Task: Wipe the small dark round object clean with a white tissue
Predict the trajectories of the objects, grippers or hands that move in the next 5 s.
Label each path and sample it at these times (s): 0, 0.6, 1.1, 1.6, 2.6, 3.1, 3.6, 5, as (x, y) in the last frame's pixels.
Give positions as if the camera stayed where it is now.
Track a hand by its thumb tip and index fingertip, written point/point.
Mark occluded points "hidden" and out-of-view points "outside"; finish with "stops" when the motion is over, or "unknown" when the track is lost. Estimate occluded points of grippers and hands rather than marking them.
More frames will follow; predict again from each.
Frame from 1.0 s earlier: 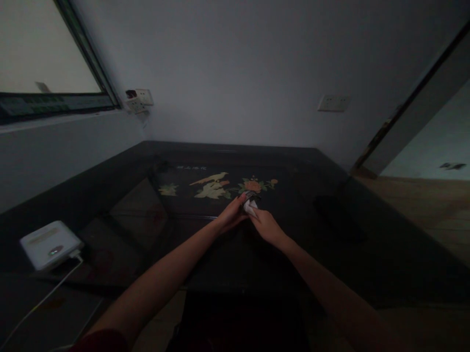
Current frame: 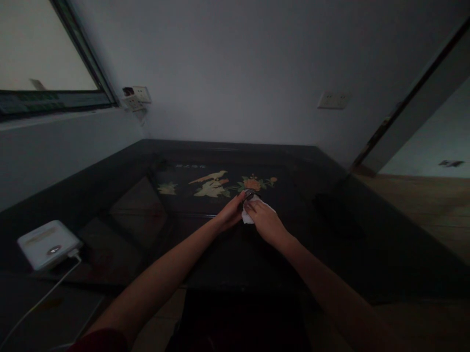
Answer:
white tissue: (252, 210) (251, 212) (250, 208) (251, 211) (257, 198) (259, 204) (249, 203) (248, 210)
right hand: (252, 214)/(243, 206) (249, 210)/(242, 209) (252, 215)/(242, 208) (249, 210)/(241, 208) (259, 207)/(249, 205) (255, 202)/(252, 203) (251, 213)/(242, 211) (253, 214)/(243, 207)

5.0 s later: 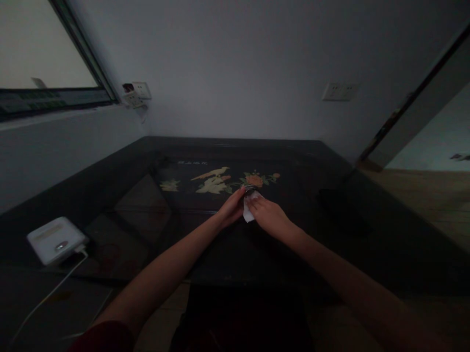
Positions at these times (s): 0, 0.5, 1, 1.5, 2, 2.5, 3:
white tissue: (250, 206) (253, 205) (253, 198) (254, 199) (248, 179) (250, 186) (248, 182)
small dark round glass dish: (251, 197) (250, 196) (249, 195) (248, 192) (241, 174) (247, 178) hidden
left hand: (245, 187)/(253, 189) (244, 187)/(251, 189) (250, 192)/(250, 186) (249, 190)/(249, 186) (240, 171)/(240, 168) (243, 174)/(245, 174) unknown
right hand: (255, 210)/(245, 204) (250, 204)/(243, 202) (255, 205)/(249, 207) (257, 207)/(248, 207) (248, 182)/(240, 177) (250, 188)/(245, 186) (248, 181)/(238, 180)

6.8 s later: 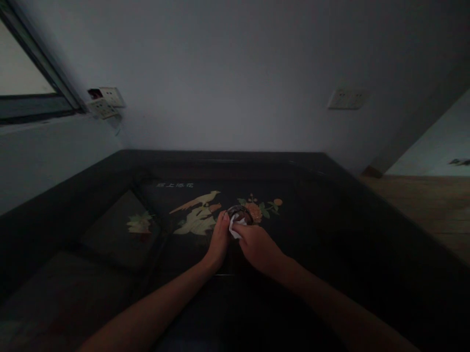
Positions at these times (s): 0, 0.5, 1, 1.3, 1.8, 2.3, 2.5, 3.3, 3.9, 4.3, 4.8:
right hand: (241, 235)/(231, 236) (242, 239)/(233, 237) (243, 238)/(233, 238) (241, 240)/(233, 235) (237, 238)/(230, 231) (242, 233)/(238, 217) (239, 232)/(233, 217) (243, 236)/(239, 221) (241, 234)/(234, 234) (244, 232)/(238, 217) (242, 233)/(235, 232)

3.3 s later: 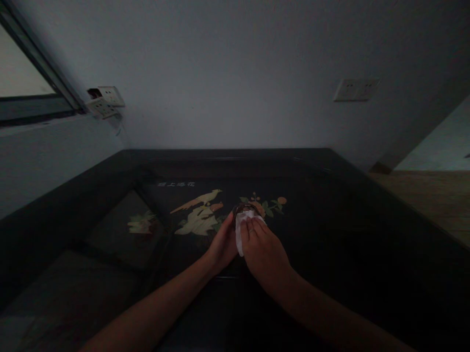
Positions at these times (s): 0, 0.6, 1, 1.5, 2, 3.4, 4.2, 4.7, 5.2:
right hand: (245, 237)/(242, 221) (244, 236)/(237, 235) (247, 233)/(241, 217) (245, 234)/(237, 232) (246, 232)/(241, 216) (241, 232)/(235, 227) (240, 233)/(235, 223) (242, 234)/(238, 237) (243, 233)/(239, 220)

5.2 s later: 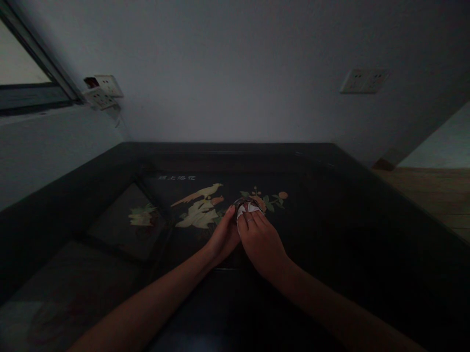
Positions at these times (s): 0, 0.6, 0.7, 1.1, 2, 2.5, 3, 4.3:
white tissue: (248, 213) (244, 214) (242, 213) (245, 215) (240, 219) (245, 220) (242, 219) (242, 216)
right hand: (243, 226)/(240, 214) (242, 227)/(238, 227) (239, 228)/(235, 226) (241, 227)/(237, 212) (238, 229)/(232, 213) (245, 229)/(241, 214) (242, 228)/(237, 211) (241, 225)/(235, 214)

